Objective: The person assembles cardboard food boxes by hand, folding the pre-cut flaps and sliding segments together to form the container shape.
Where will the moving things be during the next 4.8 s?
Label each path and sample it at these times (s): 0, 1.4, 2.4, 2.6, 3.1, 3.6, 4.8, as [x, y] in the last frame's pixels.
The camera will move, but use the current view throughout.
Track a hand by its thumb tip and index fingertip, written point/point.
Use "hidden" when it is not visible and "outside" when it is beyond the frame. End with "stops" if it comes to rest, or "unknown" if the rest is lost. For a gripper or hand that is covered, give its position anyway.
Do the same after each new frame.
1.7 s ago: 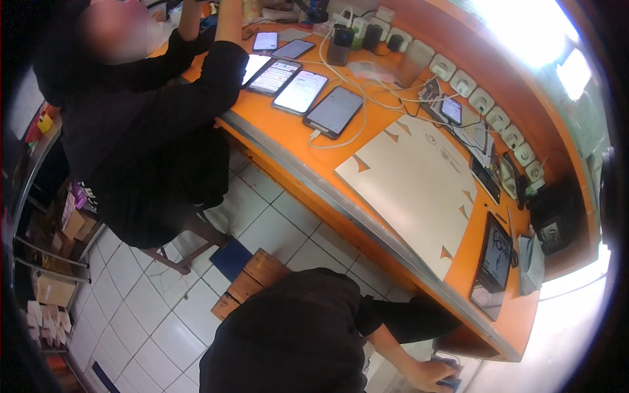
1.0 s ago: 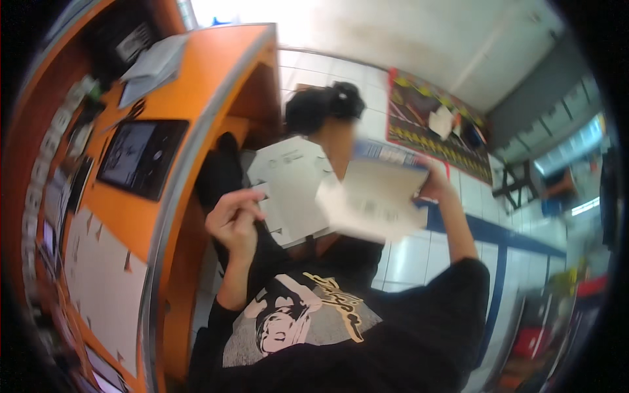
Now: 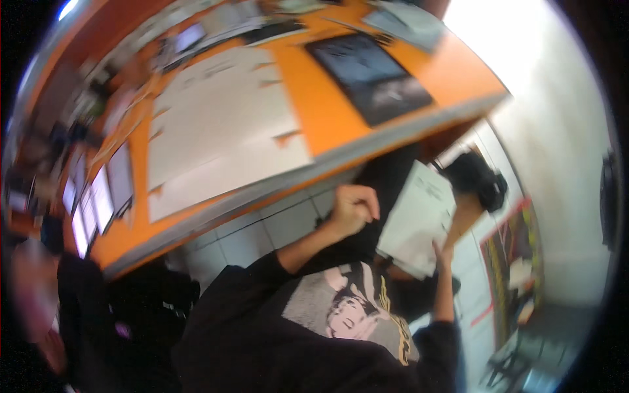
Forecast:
blue and orange cardboard food box: [417, 218] [414, 264] [438, 228] [438, 227] [434, 229] [414, 284] [401, 290]
left hand: [365, 211]/[372, 214] [446, 236]/[438, 208] [457, 190]/[455, 188] [456, 193]/[453, 190] [457, 207]/[459, 211] [446, 268]/[444, 259] [432, 271]/[427, 267]
right hand: [433, 240]/[446, 237] [407, 262]/[424, 235] [442, 254]/[450, 237] [444, 252]/[453, 235] [443, 250]/[454, 233] [463, 246]/[473, 231] [429, 280]/[437, 261]

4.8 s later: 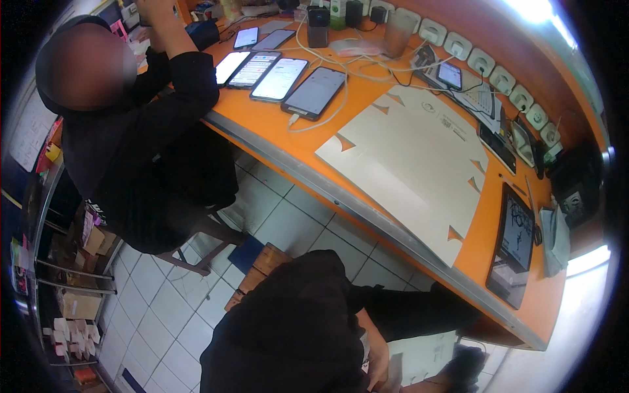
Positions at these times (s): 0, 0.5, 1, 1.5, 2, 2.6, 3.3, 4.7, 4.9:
blue and orange cardboard food box: [385, 383] [410, 374] [430, 373] [405, 381] [381, 386] outside [492, 374] [503, 366] [493, 374]
left hand: [384, 390]/[384, 385] [424, 370]/[422, 368] [441, 376]/[433, 382] outside outside outside [449, 389]/[452, 384] outside outside
right hand: outside/[399, 389] [393, 385]/[428, 379] outside outside outside outside outside outside outside

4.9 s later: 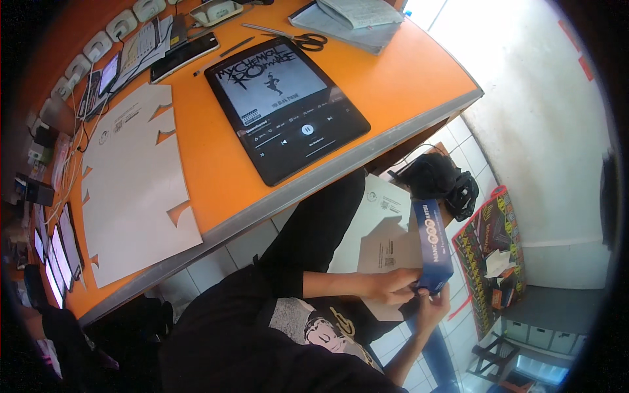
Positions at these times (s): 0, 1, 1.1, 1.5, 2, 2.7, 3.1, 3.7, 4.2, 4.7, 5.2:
blue and orange cardboard food box: [413, 251] [406, 279] [410, 278] [549, 247] [517, 261] stops
blue and orange cardboard food box: [371, 216] [371, 216] [371, 216] [371, 216] [371, 216] [388, 246] [395, 233] [407, 237] [409, 244] hidden hidden
left hand: [415, 293]/[429, 286] [410, 254]/[410, 234] [407, 254]/[409, 228] [408, 253]/[414, 235] [404, 282]/[405, 274] [404, 243]/[402, 231] [407, 250]/[404, 238] [407, 266]/[408, 254] [408, 272]/[410, 259] unknown
right hand: [418, 288]/[438, 271] [426, 303]/[415, 292] [439, 291]/[429, 283] [489, 284]/[489, 278] [386, 267]/[405, 269] [395, 147]/[379, 118] [248, 65]/[233, 61] [225, 95]/[215, 49] [265, 71]/[259, 26] [337, 89]/[331, 23] [345, 73]/[345, 66]

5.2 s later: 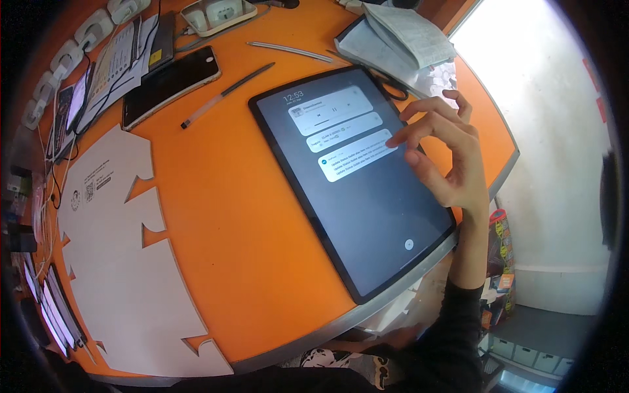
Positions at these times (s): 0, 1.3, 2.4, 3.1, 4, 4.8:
blue and orange cardboard food box: hidden [433, 313] [425, 298] [406, 292] [350, 348] [388, 326]
right hand: [410, 159]/[414, 149] [523, 255]/[526, 259] [410, 354]/[429, 350] [407, 350]/[423, 343] [366, 384]/[374, 378] [429, 350]/[449, 351]

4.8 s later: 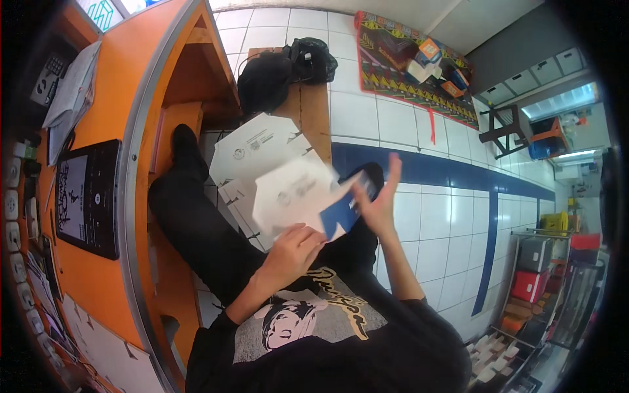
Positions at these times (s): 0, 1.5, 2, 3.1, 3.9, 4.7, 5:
blue and orange cardboard food box: [313, 201] [286, 193] [287, 198] [308, 200] [420, 47] [396, 93] [396, 93]
left hand: [324, 248]/[322, 237] [265, 177]/[266, 163] [296, 206]/[284, 182] [354, 229]/[349, 202] [278, 220]/[341, 226] [323, 321]/[319, 228] [319, 302]/[313, 215]
right hand: [360, 181]/[387, 158] [308, 232]/[318, 212] [321, 229]/[315, 209] [379, 199]/[363, 178] [362, 173]/[335, 154] [335, 290]/[314, 285] [313, 274]/[296, 239]

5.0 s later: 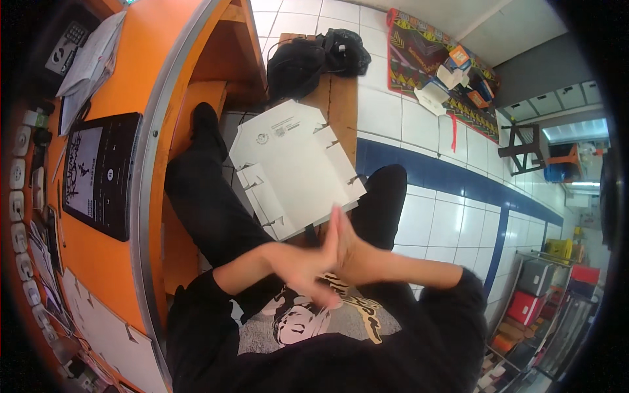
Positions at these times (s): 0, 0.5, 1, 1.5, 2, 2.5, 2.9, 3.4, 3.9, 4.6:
blue and orange cardboard food box: [293, 169] [293, 169] [285, 165] [258, 172] [259, 166] [276, 174] [324, 236] [314, 237] [356, 201] [341, 226]
left hand: [334, 301]/[337, 212] [250, 180]/[239, 187] [262, 177]/[252, 175] [263, 161]/[265, 159] [256, 169]/[273, 162] [301, 189]/[301, 176] [328, 278]/[331, 267] [333, 285]/[335, 269] [317, 273]/[318, 218] [336, 243]/[337, 242]
right hand: [328, 271]/[316, 234] [364, 180]/[364, 177] [332, 173]/[344, 162] [319, 252]/[315, 239] [310, 220]/[303, 191] [314, 213]/[318, 181] [333, 248]/[327, 225] [341, 279]/[335, 266] [413, 206]/[414, 175] [388, 245]/[389, 231]

